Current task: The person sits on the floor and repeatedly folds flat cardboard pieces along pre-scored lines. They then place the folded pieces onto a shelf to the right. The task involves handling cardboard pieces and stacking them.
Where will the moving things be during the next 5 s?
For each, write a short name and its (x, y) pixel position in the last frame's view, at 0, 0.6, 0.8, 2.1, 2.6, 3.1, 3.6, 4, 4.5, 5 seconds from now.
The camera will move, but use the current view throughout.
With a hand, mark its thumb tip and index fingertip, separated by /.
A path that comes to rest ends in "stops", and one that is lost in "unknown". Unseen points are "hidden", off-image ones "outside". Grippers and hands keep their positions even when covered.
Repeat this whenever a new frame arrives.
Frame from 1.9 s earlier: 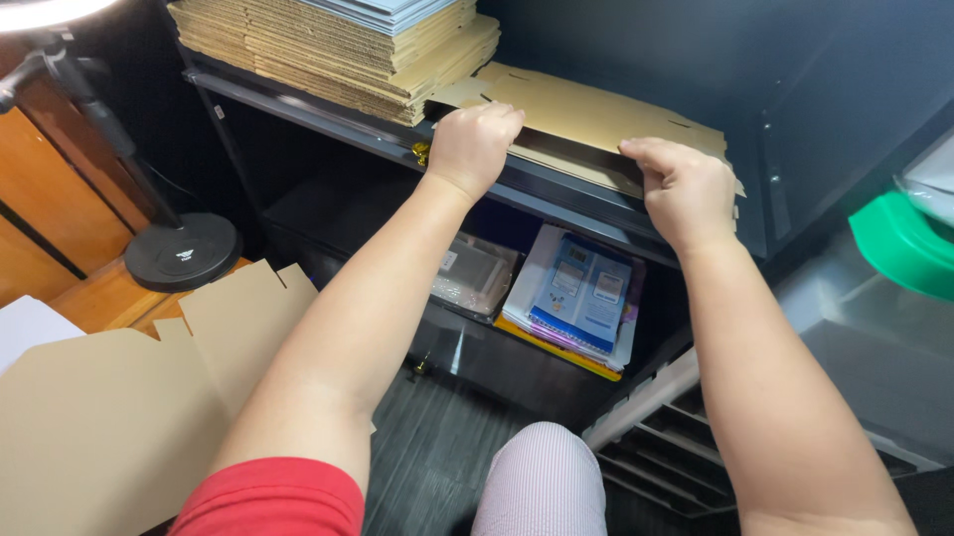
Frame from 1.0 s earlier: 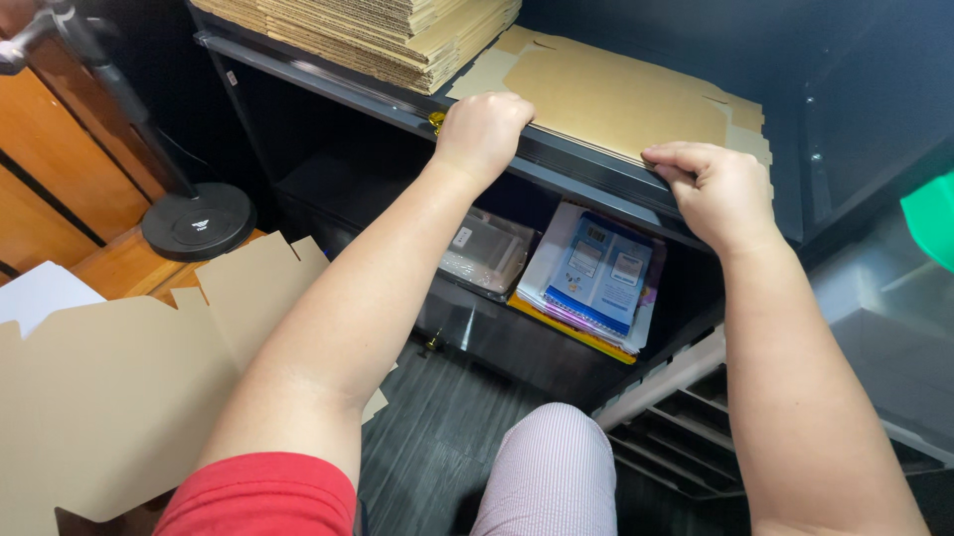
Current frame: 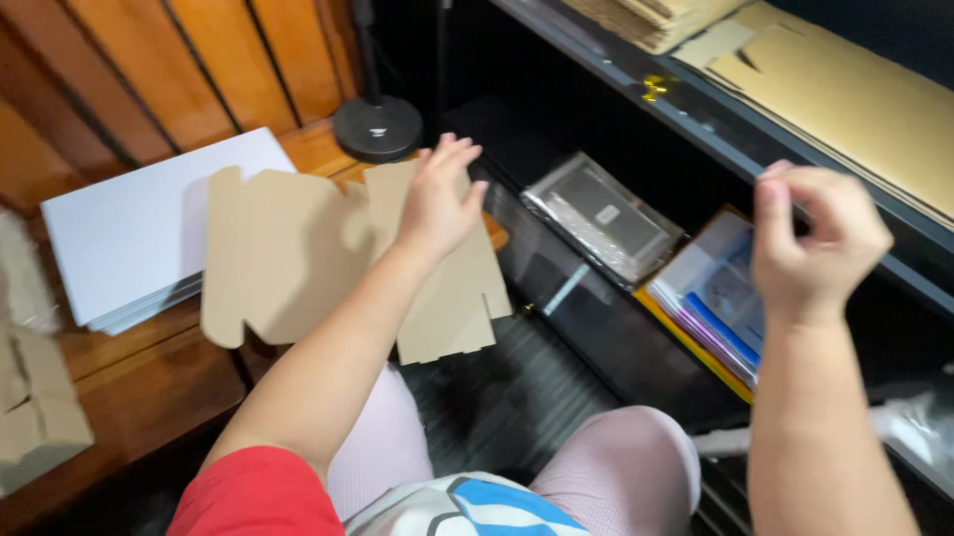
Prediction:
brown cardboard box blank: (350, 261) (339, 263) (333, 265) (437, 257) (442, 259) (444, 255) (428, 248) (425, 234) (401, 223) (420, 218)
left hand: (481, 184)/(480, 149) (224, 282)/(215, 277) (218, 278)/(211, 277) (442, 294)/(432, 272) (436, 302)/(432, 284) (420, 290)/(417, 268) (474, 362)/(464, 287) (457, 296)/(463, 281) (353, 249)/(376, 234) (257, 229)/(252, 211)
right hand: (778, 173)/(767, 195) (500, 295)/(508, 279) (503, 289)/(507, 277) (543, 280)/(515, 293) (488, 304)/(499, 303) (494, 298)/(500, 296) (482, 290)/(490, 285) (499, 279)/(498, 268) (538, 249)/(590, 181) (579, 254)/(575, 236)

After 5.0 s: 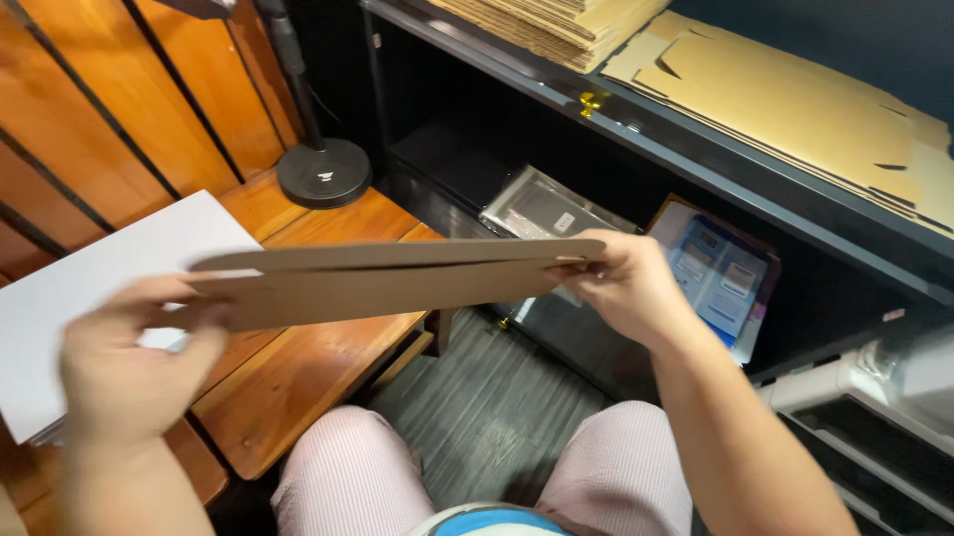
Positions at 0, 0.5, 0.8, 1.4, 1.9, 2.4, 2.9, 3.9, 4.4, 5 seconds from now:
brown cardboard box blank: (402, 280) (776, 59) (881, 38) (803, 69) (787, 86) (788, 95) (790, 96) (793, 98) (649, 67) (649, 67)
left hand: (220, 309)/(211, 292) (455, 1)/(505, 4) outside (714, 93)/(675, 8) (703, 117)/(668, 34) (701, 123)/(677, 60) (690, 120)/(671, 65) (677, 108)/(676, 90) (631, 128)/(653, 100) (296, 312)/(299, 297)
right hand: (554, 274)/(547, 259) outside outside (952, 154)/(913, 106) (932, 170)/(889, 114) (946, 187)/(902, 128) (820, 179)/(861, 149) (826, 175)/(837, 175) (814, 172)/(819, 169) (505, 190)/(502, 174)

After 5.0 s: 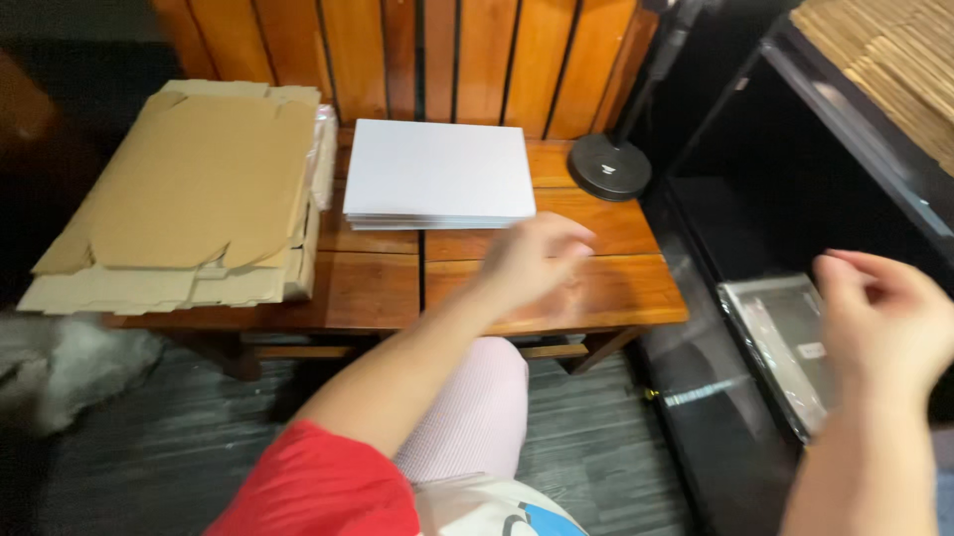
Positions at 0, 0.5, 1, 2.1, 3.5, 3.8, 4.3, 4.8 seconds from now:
bunch of brown cardboard box blanks: (201, 186) (201, 186) (207, 175) (229, 119) (662, 280) (671, 269) (635, 244) (589, 254)
left hand: (581, 249)/(590, 240) (124, 174)/(106, 165) (111, 212)/(90, 216) (159, 182)/(142, 145) (608, 306)/(582, 273) (620, 307)/(589, 280) (587, 158)/(572, 171) (461, 241)/(456, 221)
right hand: (816, 273)/(826, 257) (399, 220)/(401, 201) (288, 233)/(312, 217) (361, 196)/(374, 171) (706, 341)/(733, 326) (722, 315)/(754, 298) (541, 252)/(581, 201) (496, 312)/(504, 277)

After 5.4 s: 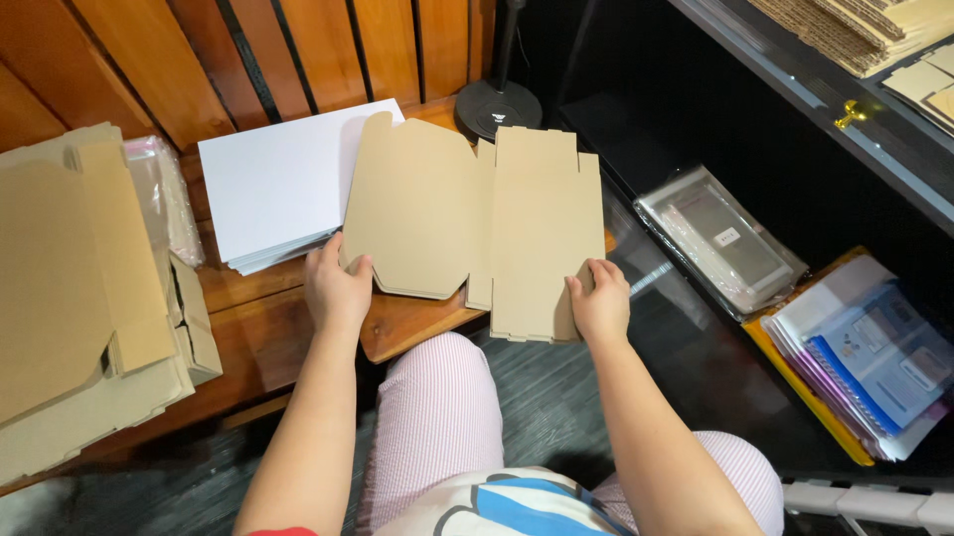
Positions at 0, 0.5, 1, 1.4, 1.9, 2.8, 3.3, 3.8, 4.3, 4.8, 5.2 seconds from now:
bunch of brown cardboard box blanks: (484, 235) (501, 242) (607, 236) stops
brown cardboard box blank: hidden hidden (487, 219) (486, 218) (487, 216) (460, 190) (444, 204) (457, 180) (521, 169) (533, 168) (561, 202)
left hand: (364, 259)/(337, 238) (462, 267)/(465, 239) (570, 350)/(567, 294) (568, 347)/(568, 301) (573, 324)/(560, 329) (431, 271)/(424, 272) (427, 289)/(423, 283) (397, 278)/(371, 264) (448, 206)/(436, 180) (521, 132)/(579, 117) (570, 175)/(547, 189)
right hand: (570, 279)/(590, 262) (602, 279)/(614, 269) (622, 286)/(614, 272) (615, 298)/(609, 293) (598, 311)/(593, 314) (509, 254)/(502, 252) (481, 251)/(481, 249) (503, 247)/(505, 230) (574, 250)/(572, 224) (621, 245)/(603, 214) (688, 250)/(659, 219)

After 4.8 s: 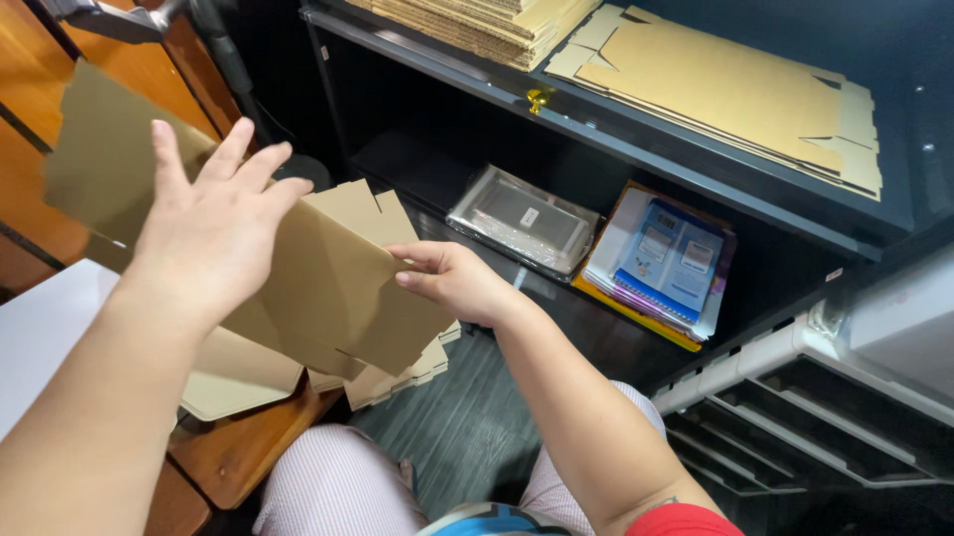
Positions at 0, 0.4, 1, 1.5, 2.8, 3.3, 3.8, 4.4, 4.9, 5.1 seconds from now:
brown cardboard box blank: (276, 246) (287, 278) (665, 44) outside (725, 74) (723, 74) (722, 75) (724, 78) stops
left hand: (243, 219)/(302, 183) (285, 249)/(270, 270) outside outside/(653, 10) (626, 89)/(627, 60) (616, 83)/(614, 70) (609, 83)/(611, 74) (613, 84)/(610, 73) (619, 94)/(620, 78) (619, 90)/(622, 71)
right hand: (398, 278)/(372, 257) (429, 268)/(398, 250) (923, 57)/(873, 23) (897, 37)/(847, 50) (764, 142)/(767, 116) (766, 139)/(758, 122) (762, 139)/(756, 124) (758, 138)/(815, 110) (772, 150)/(818, 127) (776, 146)/(807, 130)

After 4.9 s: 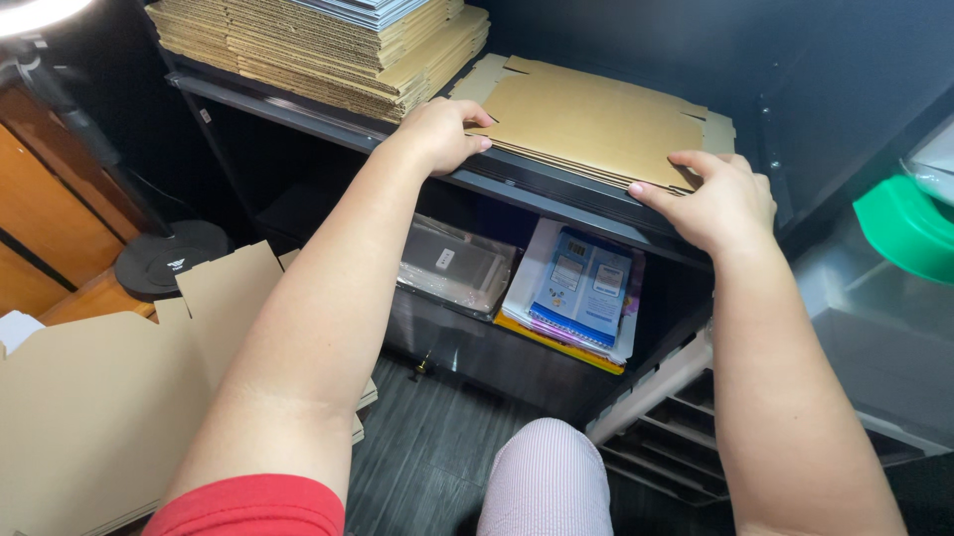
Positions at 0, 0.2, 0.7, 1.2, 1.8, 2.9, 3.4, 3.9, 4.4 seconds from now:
bunch of brown cardboard box blanks: (142, 395) (142, 395) (142, 395) (142, 395) (142, 395) (142, 395) (81, 443) (68, 447) (65, 447)
brown cardboard box blank: (593, 119) (593, 120) (590, 121) (463, 118) (463, 118) (463, 118) hidden hidden hidden
left hand: (488, 141)/(490, 125) (487, 138)/(489, 119) (481, 140)/(490, 117) (425, 185)/(424, 157) (59, 453)/(12, 447) (163, 485)/(114, 454) (174, 504)/(128, 461) (114, 485)/(68, 469) (60, 486)/(3, 477)
right hand: (631, 184)/(672, 158) (633, 181)/(663, 162) (632, 183)/(651, 167) (638, 173)/(669, 150) (352, 310)/(347, 299) (297, 426)/(291, 404) (195, 484)/(202, 431) (182, 476)/(206, 422) (209, 455)/(206, 444)

